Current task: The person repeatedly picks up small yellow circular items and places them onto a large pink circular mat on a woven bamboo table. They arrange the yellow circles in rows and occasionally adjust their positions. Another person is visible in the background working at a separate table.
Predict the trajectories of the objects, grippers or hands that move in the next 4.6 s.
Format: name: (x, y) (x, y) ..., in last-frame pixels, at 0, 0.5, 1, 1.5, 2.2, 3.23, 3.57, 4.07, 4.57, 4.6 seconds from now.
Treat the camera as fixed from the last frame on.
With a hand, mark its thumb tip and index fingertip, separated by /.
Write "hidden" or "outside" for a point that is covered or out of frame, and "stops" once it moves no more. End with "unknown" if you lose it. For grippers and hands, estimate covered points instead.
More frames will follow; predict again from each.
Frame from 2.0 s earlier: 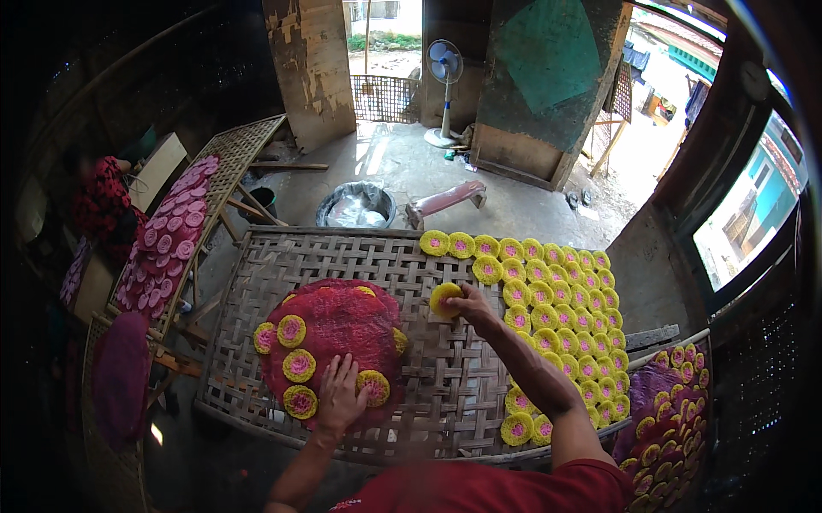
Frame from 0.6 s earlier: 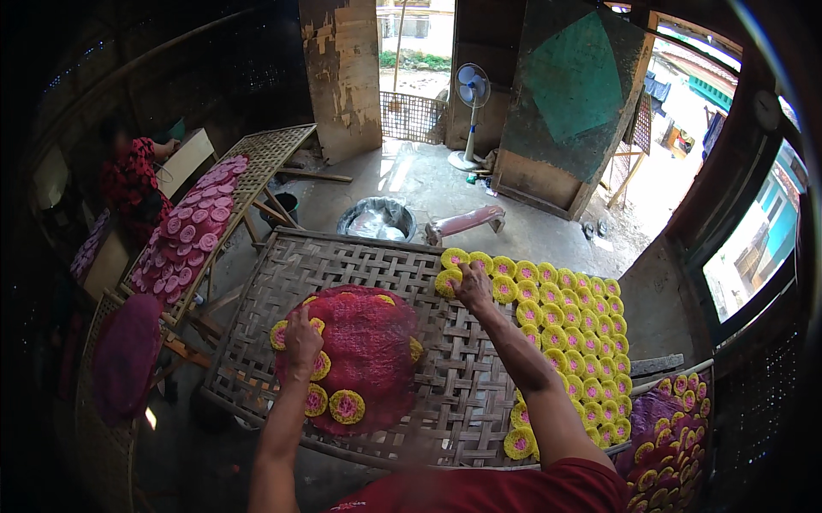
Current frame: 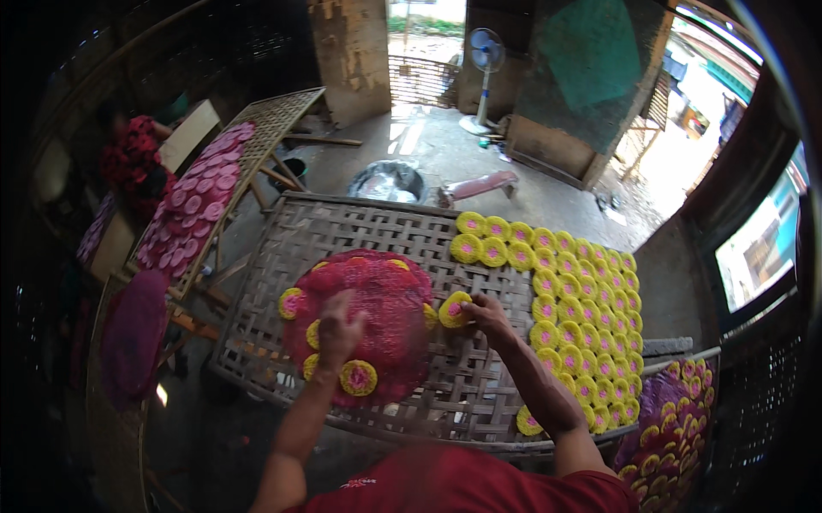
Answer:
yellow cracker with pink center: (456, 309) (517, 277) stops
yellow cracker with pink center: (316, 333) (325, 335) (444, 345) (489, 275) stops
yellow cracker with pink center: (315, 368) (315, 368) (315, 368) (315, 368) (315, 368) (395, 392) (494, 322) (524, 308) stops
yellow cracker with pink center: (357, 377) (357, 377) (357, 377) (361, 390) (425, 352) (465, 272) stops
round pink mesh mat: (363, 326) (363, 326) (363, 326) (363, 326) (363, 326) (363, 326) (371, 343) (363, 342) (168, 310) (157, 311)
left hand: (364, 319)/(356, 297) (316, 334)/(310, 313) (424, 372)/(428, 343) (358, 388)/(364, 367) (421, 388)/(421, 358) (394, 418)/(392, 399) (316, 357)/(296, 336) (313, 339)/(307, 328) (138, 355)/(142, 354) (134, 361)/(139, 363)
right hand: (462, 302)/(458, 302) (521, 275)/(528, 270) (453, 325)/(440, 337) (491, 274)/(498, 263) (431, 337)/(421, 348) (411, 381)/(404, 387) (493, 318)/(493, 315) (531, 311)/(543, 298) (488, 333)/(496, 319) (485, 333)/(494, 320)

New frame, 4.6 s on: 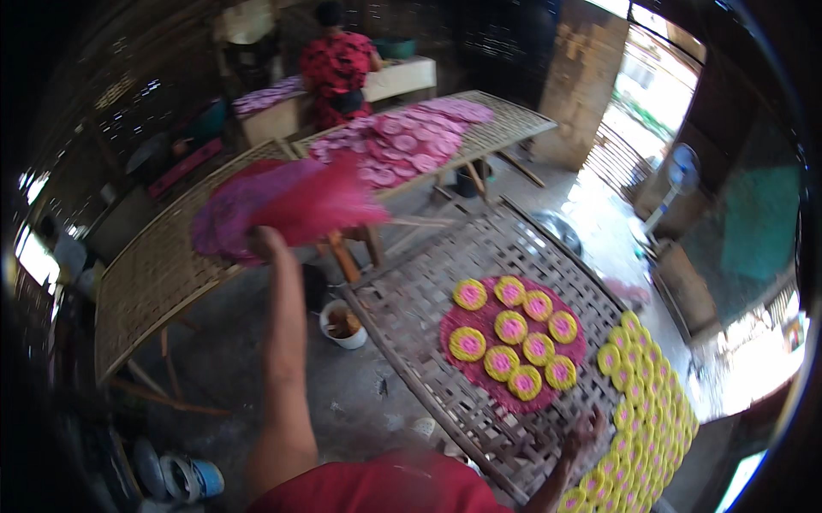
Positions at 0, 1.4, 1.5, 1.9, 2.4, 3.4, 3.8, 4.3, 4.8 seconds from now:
yellow cracker with pink center: (524, 382) (612, 393) stops
yellow cracker with pink center: (467, 344) (458, 349) (459, 352) (551, 394) (586, 376) (596, 378) stops
yellow cracker with pink center: (501, 363) (501, 363) (501, 363) (501, 363) (495, 362) (600, 427) (607, 430) stops
yellow cracker with pink center: (560, 372) (560, 372) (560, 372) (560, 372) (560, 372) (560, 372) (564, 400) (584, 410) (596, 413)
yellow cracker with pink center: (538, 349) (538, 349) (538, 349) (538, 349) (538, 349) (538, 349) (538, 349) (532, 347) (551, 404)
round pink mesh mat: (321, 205) (299, 236) stops
left hand: (256, 227)/(257, 232) (461, 345)/(474, 322) (467, 349)/(477, 326) (529, 402)/(544, 377) (484, 361)/(489, 343) (543, 366)/(561, 352) (555, 410)/(575, 392) (524, 347)/(537, 333) (534, 416)/(558, 397)
right hand: (584, 415)/(596, 408) (601, 403)/(608, 396) (597, 403)/(607, 397) (569, 389)/(561, 387) (594, 377)/(602, 371) (599, 427)/(609, 428) (565, 420)/(559, 419) (585, 409)/(593, 405) (555, 400)/(544, 401)

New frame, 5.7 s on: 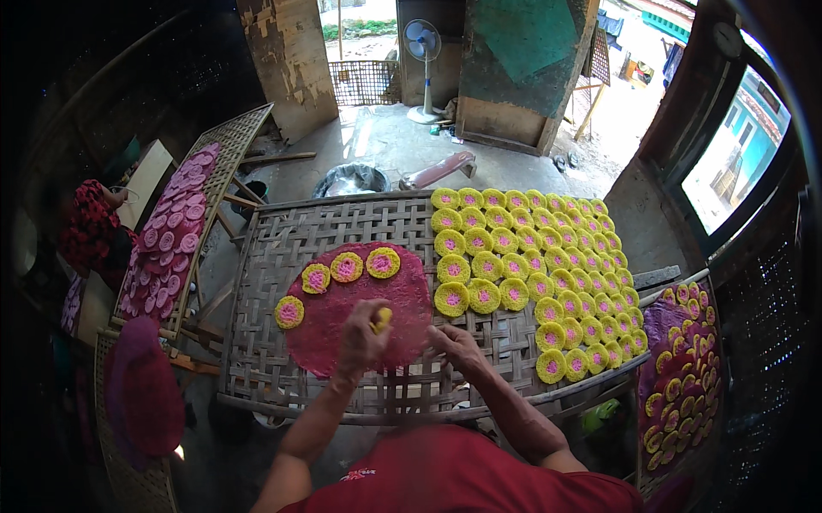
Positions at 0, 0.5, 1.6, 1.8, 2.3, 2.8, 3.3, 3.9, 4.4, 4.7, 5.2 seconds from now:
yellow cracker with pink center: (381, 319) (510, 319) (521, 318) stops
yellow cracker with pink center: (383, 263) (383, 263) (484, 323) stops
yellow cracker with pink center: (289, 312) (289, 312) (292, 312) (293, 312) (342, 335) (445, 331) (453, 328) stops
yellow cracker with pink center: (316, 278) (316, 278) (316, 278) (316, 278) (316, 278) (316, 276) (333, 273) (513, 350) (524, 347) stops
yellow cracker with pink center: (347, 267) (347, 267) (347, 267) (347, 267) (347, 267) (347, 267) (347, 267) (343, 264) (369, 282) (493, 372) (526, 379)
left hand: (391, 329)/(384, 302) (369, 261)/(360, 251) (301, 308)/(292, 298) (286, 310)/(284, 292) (347, 343)/(343, 318) (314, 286)/(298, 274) (333, 281)/(320, 264) (336, 268)/(322, 254) (376, 286)/(367, 276) (459, 399)/(464, 357) (393, 354)/(392, 331)
right hand: (429, 330)/(425, 337) (510, 319)/(520, 309) (483, 323)/(493, 313) (488, 324)/(502, 311) (401, 353)/(393, 359) (447, 333)/(453, 319) (433, 344)/(445, 331) (510, 350)/(517, 344) (495, 353)/(504, 347) (494, 371)/(491, 367) (530, 380)/(549, 367)

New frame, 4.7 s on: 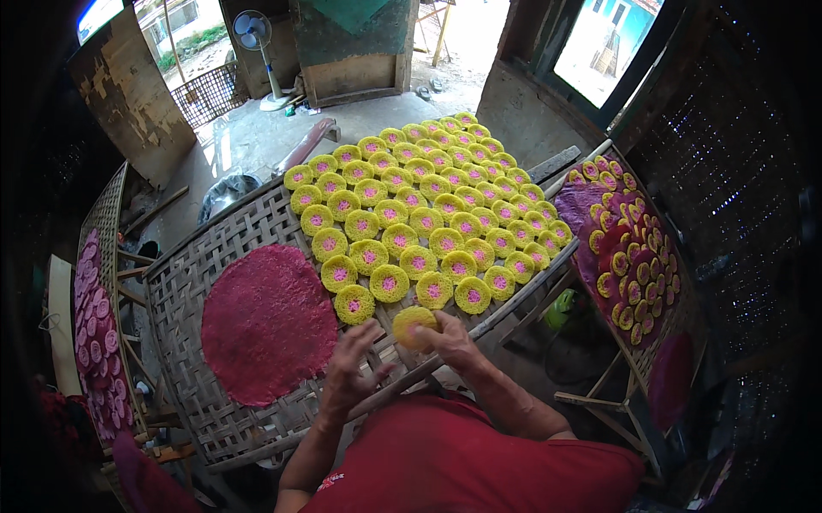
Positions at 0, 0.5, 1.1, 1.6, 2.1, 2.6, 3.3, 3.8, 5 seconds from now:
yellow cracker with pink center: (415, 327) (452, 320) (452, 320) (452, 320) (452, 320) (452, 320) hidden hidden hidden
round pink mesh mat: (270, 323) (263, 325) (139, 413) outside hidden hidden hidden hidden hidden
left hand: (394, 369)/(376, 326) (317, 351)/(304, 330) (162, 435)/(160, 416) outside (250, 434)/(247, 425) (615, 417)/(615, 390) (656, 301)/(663, 283) (618, 266)/(621, 252) (644, 236)/(642, 234)
right hand: (415, 326)/(413, 323) (456, 319)/(470, 299) (444, 505)/(418, 483) outside outside/(577, 501) (572, 374)/(591, 354) (637, 341)/(643, 343) (628, 342)/(630, 346) (668, 295)/(668, 298)

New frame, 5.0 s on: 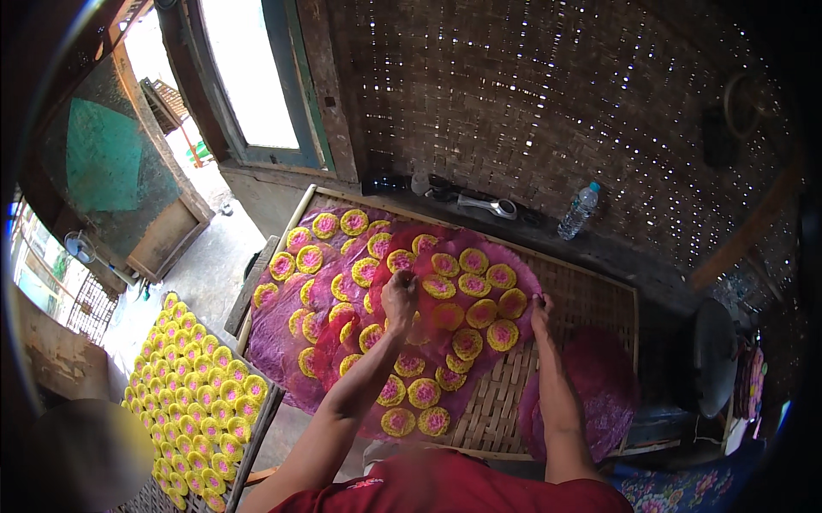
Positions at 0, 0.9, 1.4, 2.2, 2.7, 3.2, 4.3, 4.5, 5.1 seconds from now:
stack of pink mats with yellow crackers: (465, 295) (460, 304) (458, 302) (458, 303) (463, 302) (466, 302) (308, 437) (230, 495) outside
yellow cracker with pink center: (501, 276) (501, 276) (501, 276) (501, 276) (501, 276) (496, 278) (285, 415) (197, 478) outside
yellow cracker with pink center: (474, 262) (474, 262) (474, 262) (474, 262) (474, 262) (473, 261) (245, 432) (181, 491) outside
yellow cracker with pink center: (512, 303) (512, 303) (512, 303) (512, 303) (512, 303) (504, 303) (338, 407) (228, 468) outside
yellow cracker with pink center: (474, 285) (474, 285) (474, 285) (474, 285) (474, 285) (471, 289) (278, 451) (210, 507) outside
left hand: (415, 278)/(412, 276) (404, 288)/(396, 287) (440, 355)/(446, 343) (415, 306)/(397, 287) (409, 285)/(398, 280) (409, 273)/(404, 274) (220, 455)/(220, 453) outside unknown
right hand: (533, 293)/(538, 291) (522, 304)/(528, 306) (522, 309)/(529, 311) (522, 313)/(528, 316) (519, 314)/(526, 313) (523, 304)/(526, 304) (376, 367)/(386, 348) (240, 429)/(243, 419) (148, 496)/(148, 494)

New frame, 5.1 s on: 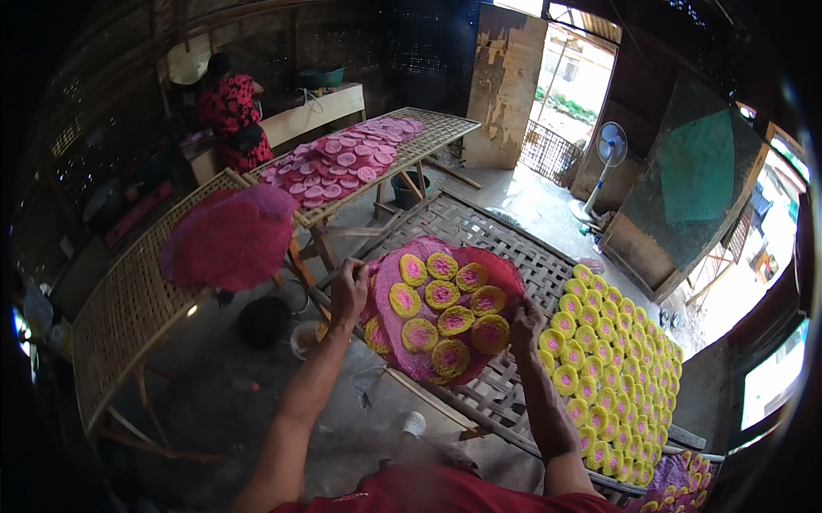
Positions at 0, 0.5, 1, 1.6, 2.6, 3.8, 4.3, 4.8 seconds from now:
yellow cracker with pink center: (471, 276) (457, 273) (457, 273) (556, 270) (565, 261) stops
yellow cracker with pink center: (442, 265) (429, 258) (434, 267) (447, 260) (538, 264) (545, 250) stops
yellow cracker with pink center: (487, 300) (469, 298) (469, 298) (469, 298) (469, 298) (519, 251) (525, 241) (525, 241)
yellow cracker with pink center: (442, 294) (428, 281) (428, 281) (428, 281) (428, 281) (428, 281) (432, 283) (496, 262)
left hand: (367, 263)/(362, 262) (408, 268)/(404, 257) (429, 269)/(430, 255) (444, 265)/(445, 250) (462, 304)/(466, 289) (422, 297)/(427, 281) (430, 292)/(436, 266) (416, 276)/(422, 256)
right hand: (518, 296)/(513, 292) (469, 302)/(474, 295) (450, 285)/(459, 281) (558, 269)/(562, 269) (537, 267)/(539, 262) (518, 258)/(520, 257) (512, 255)/(523, 258) (496, 263)/(496, 264)

